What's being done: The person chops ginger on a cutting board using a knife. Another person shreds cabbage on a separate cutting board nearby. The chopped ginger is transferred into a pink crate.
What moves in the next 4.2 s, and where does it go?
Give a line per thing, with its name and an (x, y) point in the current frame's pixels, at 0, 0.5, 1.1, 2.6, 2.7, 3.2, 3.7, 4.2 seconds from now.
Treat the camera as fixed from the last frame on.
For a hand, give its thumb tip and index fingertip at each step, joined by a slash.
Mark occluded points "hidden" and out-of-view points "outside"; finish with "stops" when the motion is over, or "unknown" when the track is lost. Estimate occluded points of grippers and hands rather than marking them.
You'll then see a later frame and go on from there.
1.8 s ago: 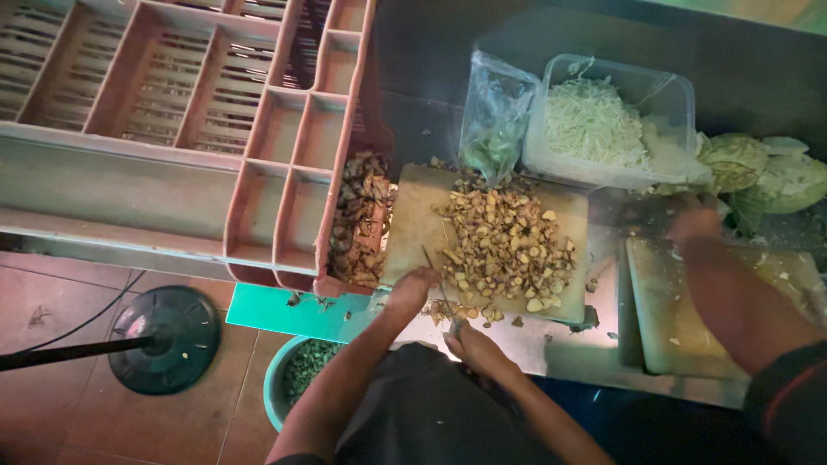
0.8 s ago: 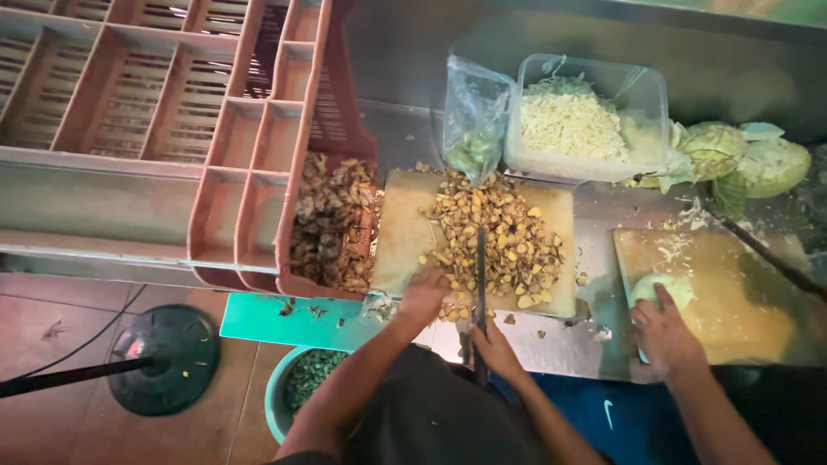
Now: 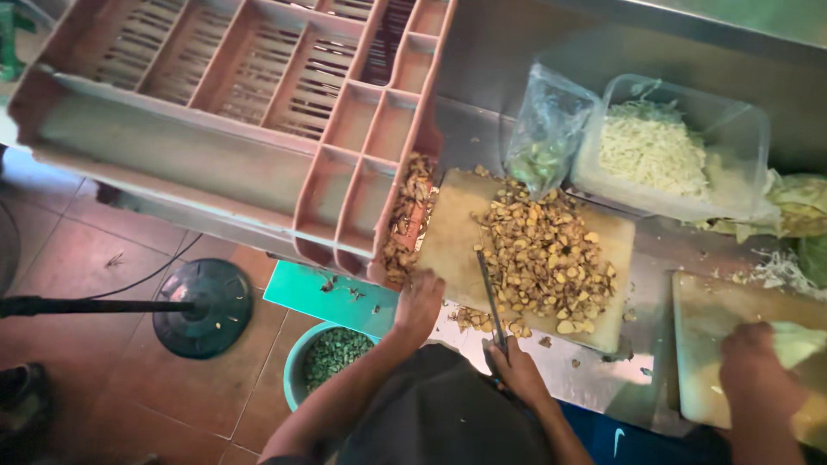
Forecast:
kitchen knife: (494, 310) (493, 310) (495, 317) (490, 299) (492, 316) (481, 295) (483, 305) (489, 299)
ginger root piece: (416, 271) (487, 279) (480, 277) (477, 272) (475, 273) (472, 273) (470, 276) (474, 280)
left hand: (433, 300)/(437, 288) (469, 278)/(472, 272) (467, 291)/(476, 285) (471, 286)/(483, 277) (471, 286)/(484, 276) (465, 286)/(472, 281) (463, 289)/(470, 282) (464, 293)/(479, 281)
right hand: (492, 349)/(502, 354) (492, 346)/(502, 352) (503, 345)/(516, 344) (490, 347)/(503, 348) (486, 349)/(500, 345) (488, 342)/(502, 338) (477, 343)/(493, 345) (490, 343)/(503, 342)

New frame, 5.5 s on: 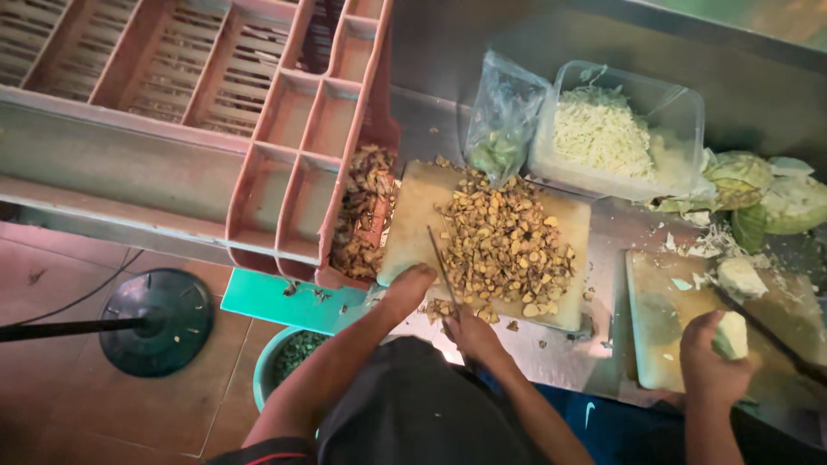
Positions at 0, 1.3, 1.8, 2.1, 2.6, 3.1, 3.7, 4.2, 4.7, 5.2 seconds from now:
kitchen knife: (446, 279) (442, 296) (447, 286) (436, 298) (468, 281) (454, 294) (459, 297) (455, 311) stops
ginger root piece: hidden hidden hidden hidden hidden (383, 245) (435, 271) (438, 264) stops
left hand: (424, 284)/(432, 280) (423, 283)/(430, 280) (420, 284)/(423, 281) (414, 284)/(422, 281) (417, 316)/(428, 306) (394, 257)/(394, 251) (426, 281)/(435, 273) stops
right hand: (447, 321)/(457, 320) (448, 339)/(463, 335) (450, 333)/(464, 334) (445, 335)/(458, 334) (457, 315)/(466, 309) (456, 331)/(467, 336) (461, 330)/(477, 331) (456, 345)/(470, 340) (462, 346)/(476, 343) (454, 335)/(465, 334)

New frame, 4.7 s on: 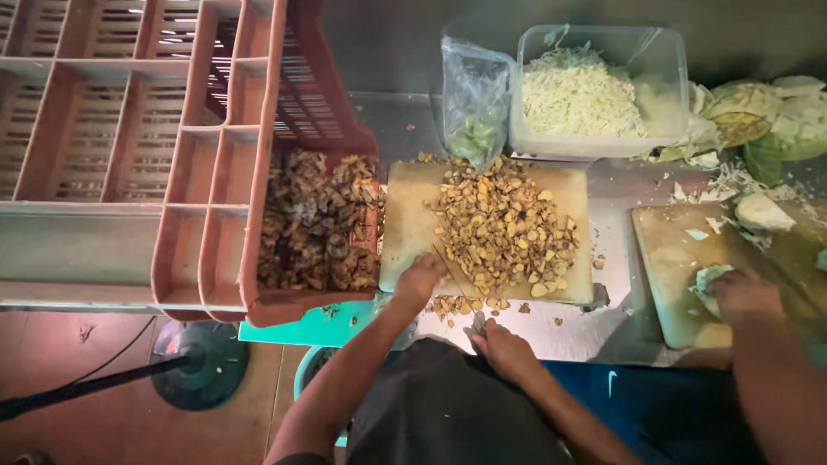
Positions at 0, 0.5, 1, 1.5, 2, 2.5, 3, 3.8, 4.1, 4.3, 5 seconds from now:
kitchen knife: (465, 298) (466, 303) (451, 284) (446, 272) (450, 294) (450, 284) (452, 298) (458, 300) (452, 279) (452, 294) (450, 292)
right hand: (477, 341)/(491, 334) (467, 331)/(480, 326) (464, 327)/(477, 316) (454, 314)/(466, 315) (462, 334)/(476, 328) (461, 332)/(472, 325) (451, 329)/(464, 321) (464, 338)/(476, 331) (465, 328)/(474, 318) (460, 327)/(474, 320) (450, 329)/(464, 321)

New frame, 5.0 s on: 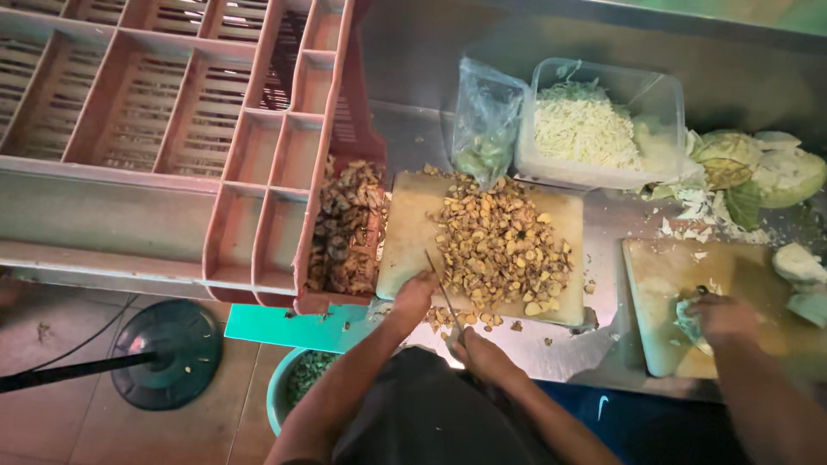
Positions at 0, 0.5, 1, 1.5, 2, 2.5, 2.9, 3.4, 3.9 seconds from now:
kitchen knife: (447, 300) (437, 285) (444, 311) (469, 300) (472, 302) (471, 302) (471, 301) (467, 299) (475, 313)
knobby ginger root cluster: hidden hidden hidden hidden (361, 243) (430, 285) (441, 280) (444, 263) (452, 270)
left hand: (427, 288)/(434, 285) (427, 292)/(434, 287) (412, 292)/(415, 281) (388, 279)/(381, 261) (370, 260)/(373, 252) (421, 280)/(420, 273) (438, 292)/(441, 277) (438, 279)/(439, 275) (446, 280)/(446, 273)
right hand: (444, 336)/(458, 330) (442, 326)/(452, 321) (458, 352)/(464, 345) (475, 336)/(486, 341) (477, 340)/(487, 345) (481, 344)/(492, 344) (484, 345)/(492, 344) (482, 348)/(497, 342) (472, 343)/(486, 332)

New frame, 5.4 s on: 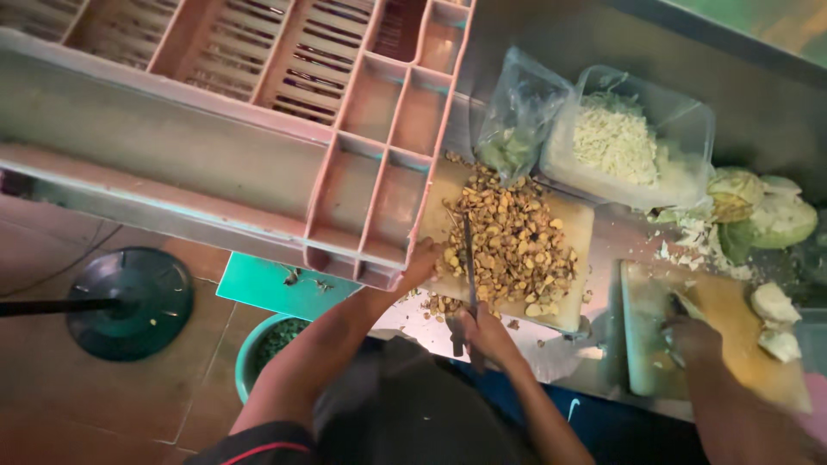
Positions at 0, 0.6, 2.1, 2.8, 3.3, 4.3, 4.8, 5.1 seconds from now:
kitchen knife: (470, 279) (440, 277) (458, 306) (450, 275) (440, 274) (440, 270) (454, 294) (443, 300)
left hand: (439, 266)/(448, 245) (429, 280)/(434, 264) (440, 269)/(443, 255) (440, 268)/(446, 262) (435, 273)/(440, 273) (428, 276)/(431, 263) (430, 274)/(433, 268) (435, 274)/(442, 262)
right hand: (457, 311)/(464, 316) (448, 329)/(460, 326) (455, 340)/(470, 332) (448, 320)/(457, 320) (438, 317)/(448, 319) (443, 320)/(453, 321) (458, 339)/(470, 339) (447, 338)/(459, 334)

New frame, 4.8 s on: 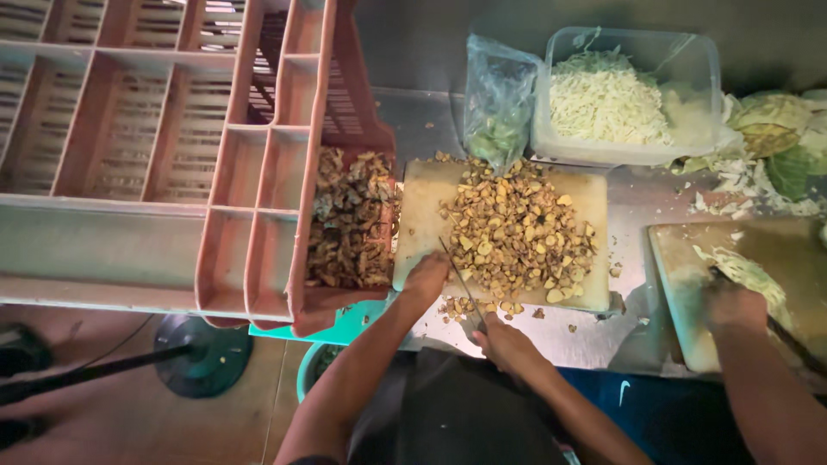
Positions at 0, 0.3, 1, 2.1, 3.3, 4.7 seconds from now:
kitchen knife: (465, 289) (460, 295) (471, 302) (466, 293) (451, 285) (441, 298)
knobby ginger root cluster: (446, 262) (445, 263) (449, 256) (444, 260) (435, 260) (411, 255)
left hand: (439, 273)/(443, 266) (443, 273)/(449, 259) (443, 263)/(450, 255) (440, 273)/(447, 267) (422, 278)/(436, 271) (415, 251)/(413, 249)
right hand: (476, 333)/(491, 330) (469, 333)/(482, 326) (476, 339)/(490, 329) (473, 330)/(485, 322) (458, 330)/(467, 320) (460, 333)/(473, 329)

